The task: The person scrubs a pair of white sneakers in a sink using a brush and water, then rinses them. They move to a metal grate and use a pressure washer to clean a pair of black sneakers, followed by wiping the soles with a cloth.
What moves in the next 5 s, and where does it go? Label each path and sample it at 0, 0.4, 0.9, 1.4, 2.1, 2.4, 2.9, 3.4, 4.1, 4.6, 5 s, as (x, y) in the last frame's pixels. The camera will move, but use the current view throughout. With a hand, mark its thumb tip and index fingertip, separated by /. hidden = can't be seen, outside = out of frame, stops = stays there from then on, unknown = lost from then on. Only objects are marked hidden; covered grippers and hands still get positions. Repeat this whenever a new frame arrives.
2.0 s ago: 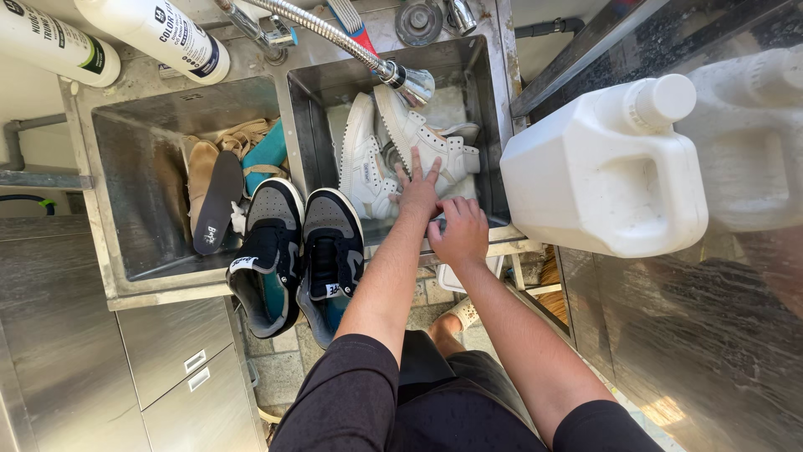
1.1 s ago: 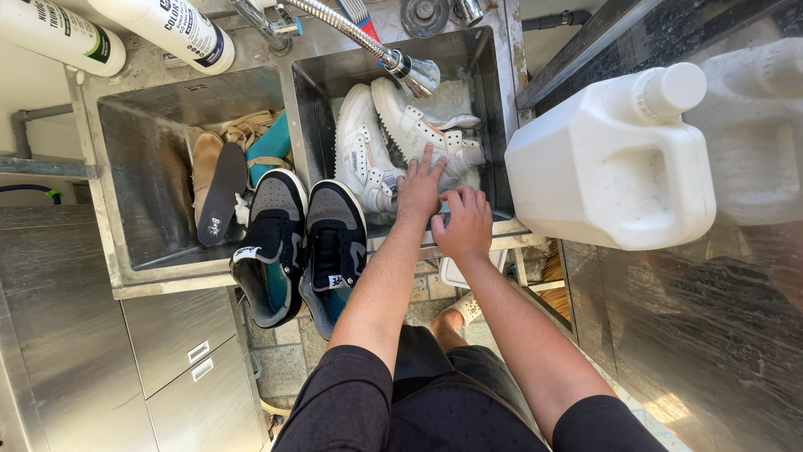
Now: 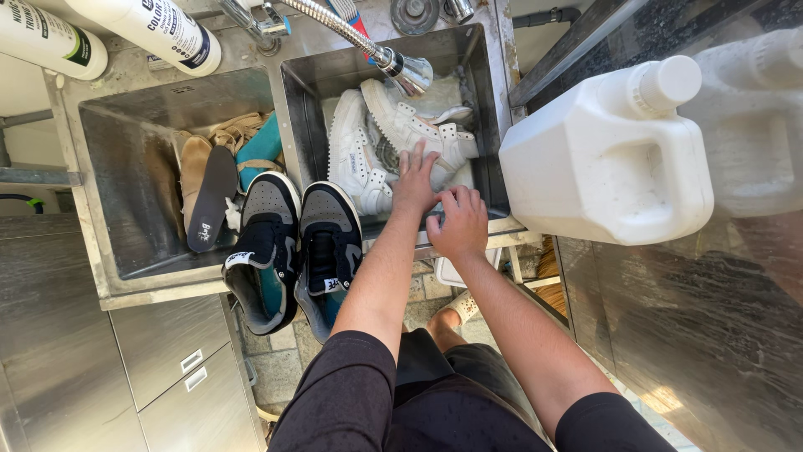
white high-top sneaker: (356, 153) (356, 153) (356, 153) (356, 153) (357, 133) (362, 133) (368, 139) (368, 138) (365, 144) (368, 141) (374, 148)
left hand: (443, 198)/(436, 149) (427, 171)/(437, 138) (422, 168)/(433, 146) (433, 193)/(437, 145) (399, 181)/(382, 151) (384, 173)/(362, 148) (368, 174)/(356, 165) (407, 178)/(395, 145) (402, 178)/(392, 144) (415, 202)/(404, 174) (411, 221)/(397, 182)
right hand: (438, 219)/(439, 202) (440, 223)/(441, 204) (439, 219)/(441, 202) (442, 218)/(442, 203) (439, 213)/(443, 202) (440, 214)/(444, 202) (440, 214)/(443, 202) (440, 213)/(444, 202) (440, 214)/(443, 204) (444, 205)/(451, 186) (452, 178)/(480, 147)

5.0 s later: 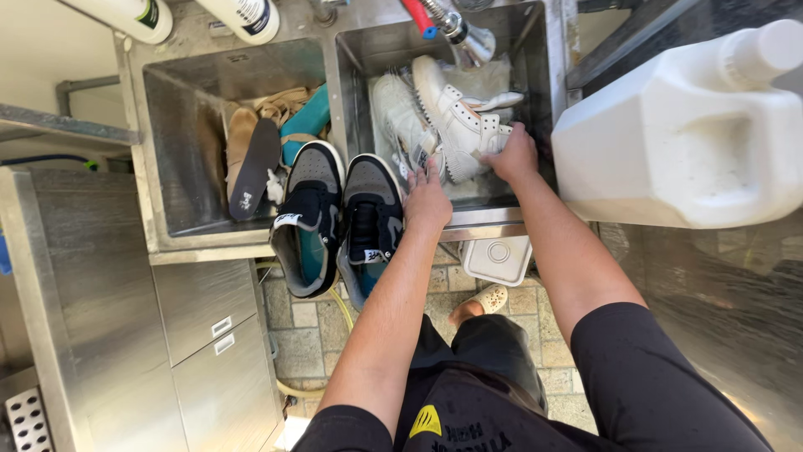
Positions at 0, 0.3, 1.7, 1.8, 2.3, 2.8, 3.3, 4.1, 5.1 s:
white high-top sneaker: (454, 121) (455, 120) (469, 110) (476, 120) (489, 138) (483, 126) (471, 114) (485, 115) (497, 117)
right hand: (481, 158)/(510, 126) (470, 171)/(472, 146) (474, 170)/(480, 140) (488, 165)/(499, 138) (496, 174)/(509, 155) (484, 163)/(476, 152) (476, 159)/(468, 150) (476, 158)/(471, 144) (477, 154)/(488, 150)

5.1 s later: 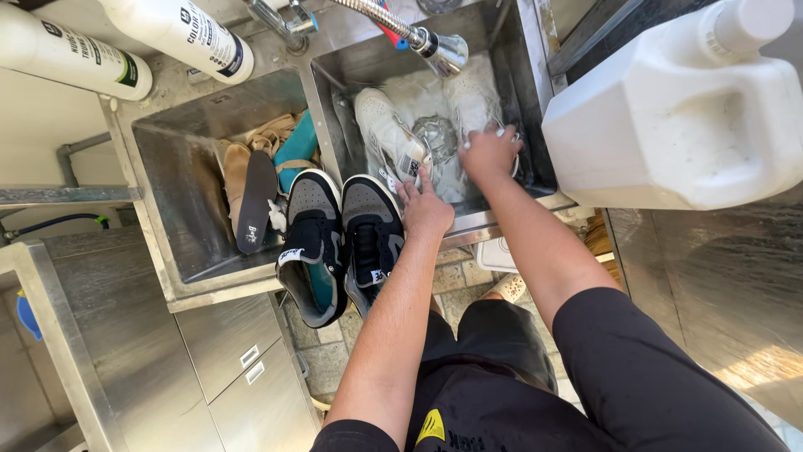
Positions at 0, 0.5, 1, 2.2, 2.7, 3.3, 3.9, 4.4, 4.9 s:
white high-top sneaker: (474, 110) (469, 104) (475, 104) (468, 117) (460, 129) (458, 135) (463, 134) (462, 134) (464, 126)
right hand: (462, 151)/(473, 145) (455, 154)/(471, 133) (468, 144)/(471, 141) (452, 137)/(462, 138) (460, 183)/(477, 143) (482, 179)/(484, 164) (485, 171)/(488, 156) (480, 164)/(490, 151) (470, 164)/(482, 148)

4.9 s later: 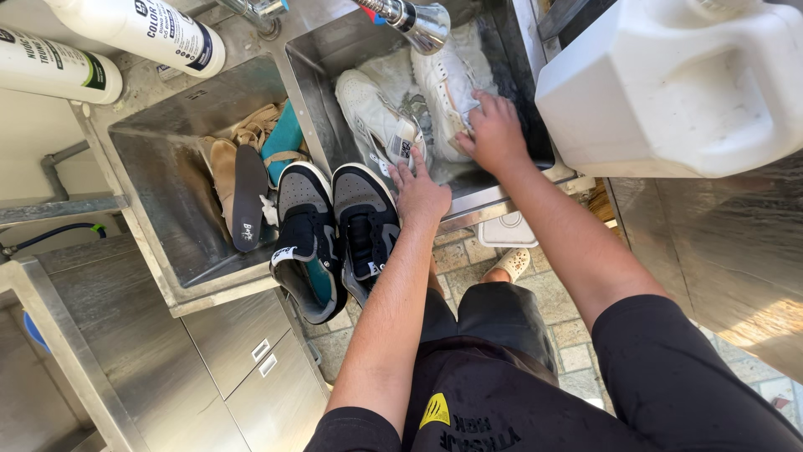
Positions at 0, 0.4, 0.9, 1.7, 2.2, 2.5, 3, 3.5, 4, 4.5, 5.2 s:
white high-top sneaker: (452, 98) (438, 91) (439, 92) (438, 115) (441, 120) (450, 116) (450, 120) (442, 117) stops
white high-top sneaker: (378, 122) (370, 126) (370, 126) (370, 126) (369, 142) (376, 138) (373, 137) (376, 136) (359, 149) (355, 141) (364, 144)
left hand: (447, 186)/(410, 148) (447, 185)/(408, 152) (441, 189)/(414, 157) (451, 178)/(443, 139) (438, 181)/(436, 161) (452, 171)/(446, 158) (451, 169)/(446, 157) (454, 179)/(444, 151) (351, 289)/(338, 286) (340, 302)/(316, 302) (345, 301)/(315, 284)
right hand: (461, 138)/(473, 120) (455, 139)/(446, 117) (441, 145)/(442, 134) (523, 243)/(522, 226) (592, 327)/(592, 316) (591, 322)/(591, 309) (590, 318)/(589, 306) (520, 246)/(517, 230) (401, 212)/(376, 188) (390, 187)/(390, 179) (397, 162)/(404, 155)

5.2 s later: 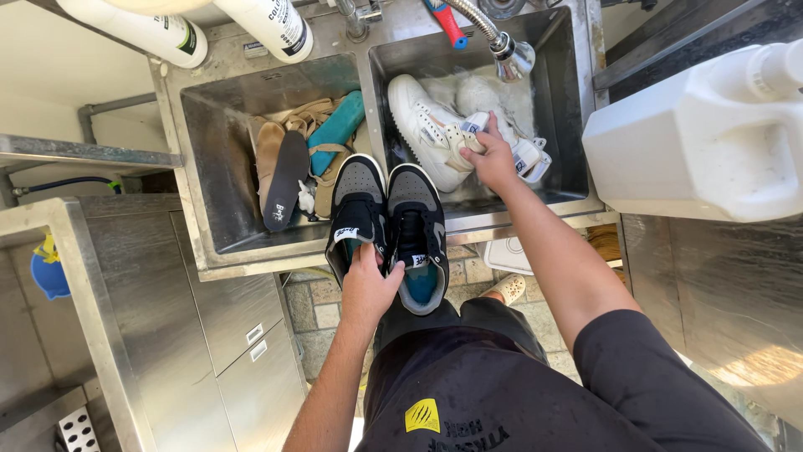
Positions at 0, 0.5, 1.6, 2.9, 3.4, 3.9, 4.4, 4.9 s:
white high-top sneaker: (434, 131) (441, 144) (447, 142) (448, 129) (460, 127) (450, 120) (470, 122) (470, 122)
right hand: (464, 152)/(471, 147) (472, 169)/(488, 169) (461, 213)/(462, 203) (471, 163)/(478, 162) (439, 179)/(456, 145) (438, 170)/(447, 148) (490, 150)/(529, 124) (486, 168)/(505, 158)

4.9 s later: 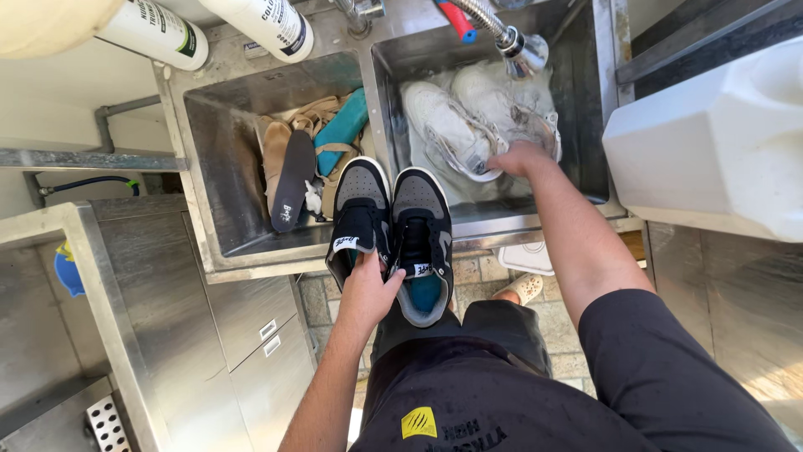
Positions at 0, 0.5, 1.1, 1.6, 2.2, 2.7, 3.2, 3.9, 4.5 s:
white high-top sneaker: (504, 110) (499, 115) (502, 114) (500, 122) (488, 118) (490, 121) (497, 116) (510, 113) (510, 113)
white high-top sneaker: (452, 131) (452, 131) (452, 131) (452, 131) (452, 131) (452, 131) (452, 131) (452, 131) (435, 123)
left hand: (402, 273)/(373, 241) (401, 274)/(377, 255) (409, 272)/(383, 252) (415, 272)/(375, 239) (410, 272)/(370, 238) (408, 274)/(369, 240) (405, 268)/(366, 235) (404, 267)/(366, 232) (399, 267)/(359, 231)
right hand: (488, 166)/(509, 154) (504, 167)/(546, 134) (505, 179)/(525, 153) (544, 188)/(560, 166) (505, 144)/(516, 141) (531, 119)/(561, 127) (507, 158)/(528, 131) (475, 155)/(487, 159) (434, 146)/(444, 156)

